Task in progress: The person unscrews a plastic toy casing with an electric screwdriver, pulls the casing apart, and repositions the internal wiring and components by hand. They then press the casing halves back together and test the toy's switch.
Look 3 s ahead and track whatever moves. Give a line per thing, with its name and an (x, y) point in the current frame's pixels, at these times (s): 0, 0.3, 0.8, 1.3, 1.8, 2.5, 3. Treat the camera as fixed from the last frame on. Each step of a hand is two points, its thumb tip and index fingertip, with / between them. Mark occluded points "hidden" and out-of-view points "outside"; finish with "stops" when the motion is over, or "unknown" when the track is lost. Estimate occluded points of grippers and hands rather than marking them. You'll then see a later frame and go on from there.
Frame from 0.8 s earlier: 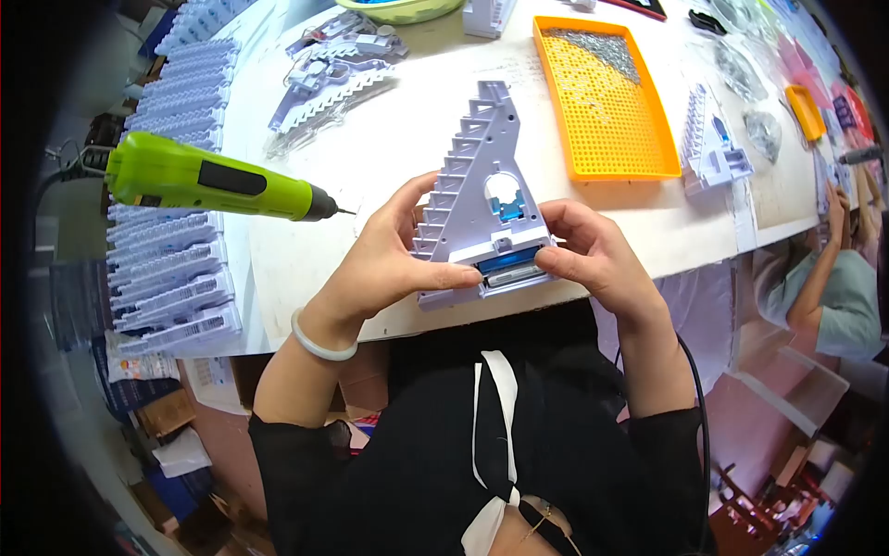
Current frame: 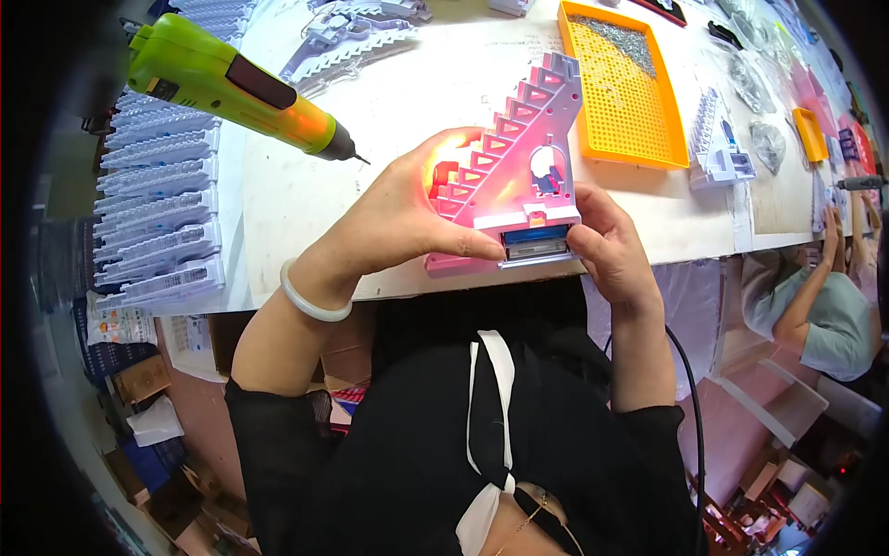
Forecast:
lavender plastic toy staircase casing: (517, 178) (516, 178) (515, 178) (527, 174) (516, 180) (495, 171) (476, 161)
left hand: (500, 253)/(487, 138) (501, 253)/(487, 144) (503, 249)/(488, 137) (504, 261)/(496, 133) (496, 264)/(485, 146) (485, 238)/(471, 136) (457, 211)/(457, 120)
right hand: (564, 228)/(546, 190) (566, 228)/(547, 193) (566, 223)/(545, 194) (572, 235)/(553, 192) (561, 241)/(543, 196) (546, 218)/(528, 186) (518, 192)/(526, 165)

